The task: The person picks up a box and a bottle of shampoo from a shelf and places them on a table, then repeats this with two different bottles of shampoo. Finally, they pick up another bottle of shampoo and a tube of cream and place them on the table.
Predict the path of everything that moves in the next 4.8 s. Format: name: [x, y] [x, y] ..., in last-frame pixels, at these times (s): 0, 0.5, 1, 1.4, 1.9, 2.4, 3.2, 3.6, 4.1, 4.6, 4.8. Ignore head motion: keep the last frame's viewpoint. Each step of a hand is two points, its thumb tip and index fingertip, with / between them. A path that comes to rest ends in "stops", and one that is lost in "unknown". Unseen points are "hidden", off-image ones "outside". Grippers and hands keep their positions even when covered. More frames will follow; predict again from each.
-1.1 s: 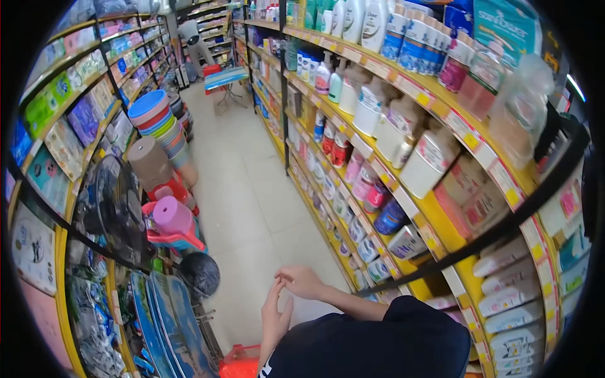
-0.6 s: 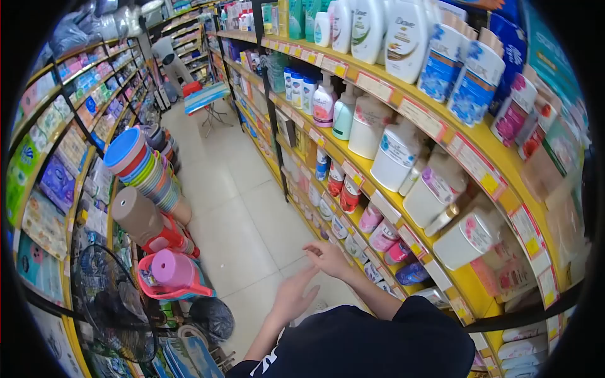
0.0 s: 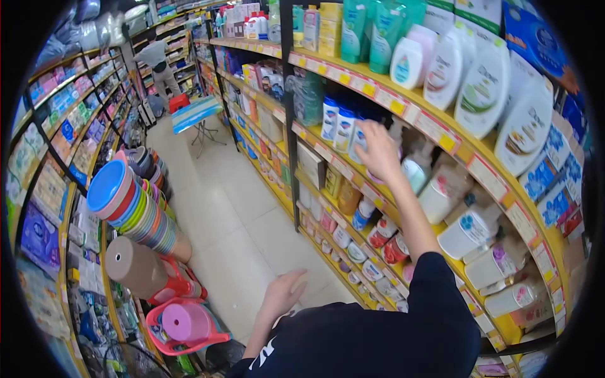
white shampoo bottle with blue cap: [358, 143] [359, 141] [256, 164] [194, 172] [179, 131] [179, 114] [184, 92] [191, 91] [181, 96] [186, 118] [191, 120]
pink tube of cream: hidden hidden [256, 76] [256, 76] [252, 75] [222, 69] hidden hidden [192, 95] [206, 113] [200, 114]
left hand: [306, 285]/[305, 272] [252, 239]/[256, 231] [243, 170]/[250, 153] [196, 164]/[199, 163] [179, 124]/[184, 123] [176, 109]/[184, 108] [182, 86]/[188, 86] [185, 89]/[191, 89] [180, 92]/[182, 94] [188, 113]/[187, 117] [192, 117]/[190, 120]
right hand: [360, 145]/[361, 125] [355, 138]/[360, 118] [247, 146]/[240, 127] [237, 84]/[239, 83] [251, 65]/[255, 66] [219, 62]/[221, 63] [177, 99]/[176, 102] [187, 103]/[187, 103] [187, 96]/[187, 98] [206, 111]/[206, 111] [201, 109]/[202, 111]

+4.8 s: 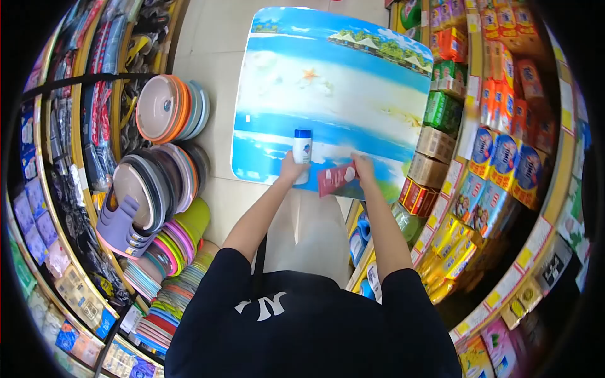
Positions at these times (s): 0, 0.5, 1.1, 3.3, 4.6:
white shampoo bottle with blue cap: [302, 155] [303, 141] stops
pink tube of cream: [337, 178] [340, 150] [327, 136] stops
left hand: [309, 165]/[298, 153] [309, 153]/[292, 140] [296, 156]/[287, 142] [256, 228]/[254, 223] [296, 173]/[295, 168]
right hand: [355, 152]/[352, 160] [364, 164]/[354, 168] [332, 161]/[334, 162] [347, 260]/[348, 256] [335, 156]/[344, 154]

